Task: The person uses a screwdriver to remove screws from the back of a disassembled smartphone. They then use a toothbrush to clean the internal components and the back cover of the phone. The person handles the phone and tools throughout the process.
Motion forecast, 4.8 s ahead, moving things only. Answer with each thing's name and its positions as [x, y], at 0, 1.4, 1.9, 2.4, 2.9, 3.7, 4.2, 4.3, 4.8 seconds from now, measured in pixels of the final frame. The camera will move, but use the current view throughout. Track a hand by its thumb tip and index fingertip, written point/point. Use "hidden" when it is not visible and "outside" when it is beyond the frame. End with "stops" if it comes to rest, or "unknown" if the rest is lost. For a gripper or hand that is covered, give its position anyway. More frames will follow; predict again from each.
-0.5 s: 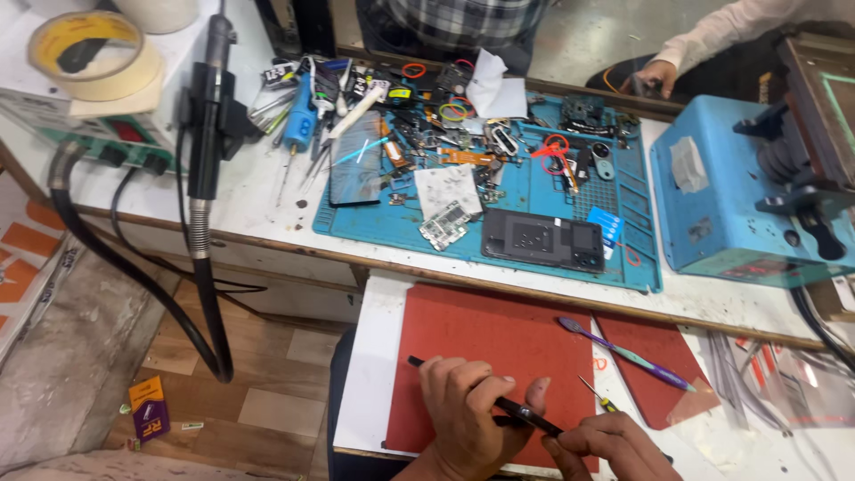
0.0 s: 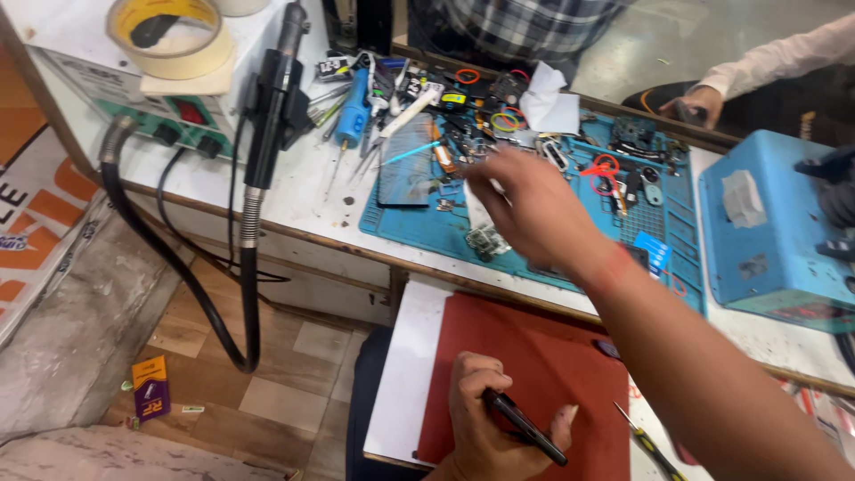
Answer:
black smartphone: [521, 424] [544, 434] [563, 449] [567, 446] [564, 444] [579, 460] [517, 383] [522, 373] [533, 261]
white utility knife: [409, 112] outside outside outside outside [662, 439] [680, 395] stops
left hand: [565, 407]/[504, 376] [587, 429]/[535, 383] [601, 440]/[555, 401] [605, 440]/[555, 400] [602, 434]/[553, 401] [625, 475]/[570, 414] [548, 416]/[561, 354] [555, 410]/[572, 345] [553, 284]/[581, 244]
right hand: [476, 187]/[468, 180] outside outside outside/[629, 477] [605, 478]/outside [616, 467]/[614, 456] [685, 439]/[703, 424] [670, 427]/[667, 393] [611, 286]/[608, 278]

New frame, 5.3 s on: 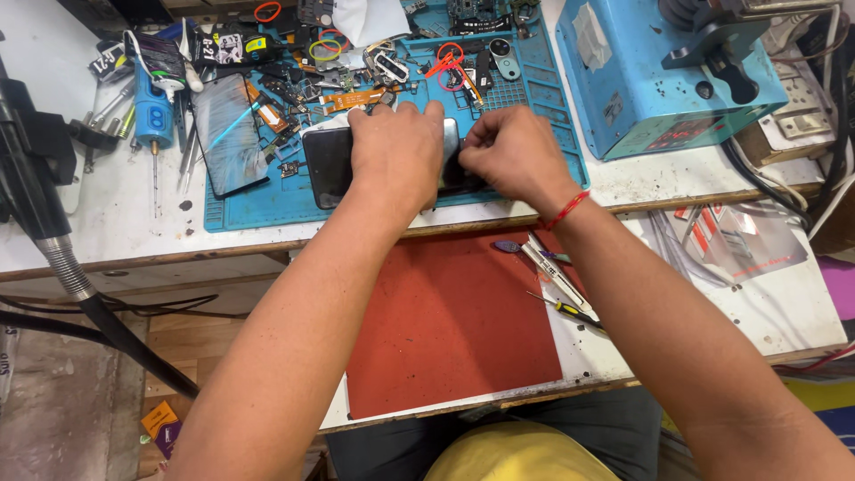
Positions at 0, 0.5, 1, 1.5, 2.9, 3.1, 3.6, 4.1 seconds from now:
black smartphone: [379, 160] [374, 166] [475, 305] [481, 306] [496, 313] [498, 312] [500, 316] [512, 358]
left hand: [416, 187]/[423, 125] [423, 207]/[409, 121] [520, 311]/[457, 271] [530, 315]/[463, 272] [537, 325]/[484, 278] [534, 327]/[486, 277] [525, 345]/[493, 274] [502, 415]/[546, 334]
right hand: [468, 158]/[475, 154] [498, 154]/[497, 139] [532, 320]/[518, 312] [518, 323]/[518, 316] [534, 333]/[534, 325] [535, 333]/[537, 323] [550, 335]/[539, 326] [559, 399]/[547, 384]

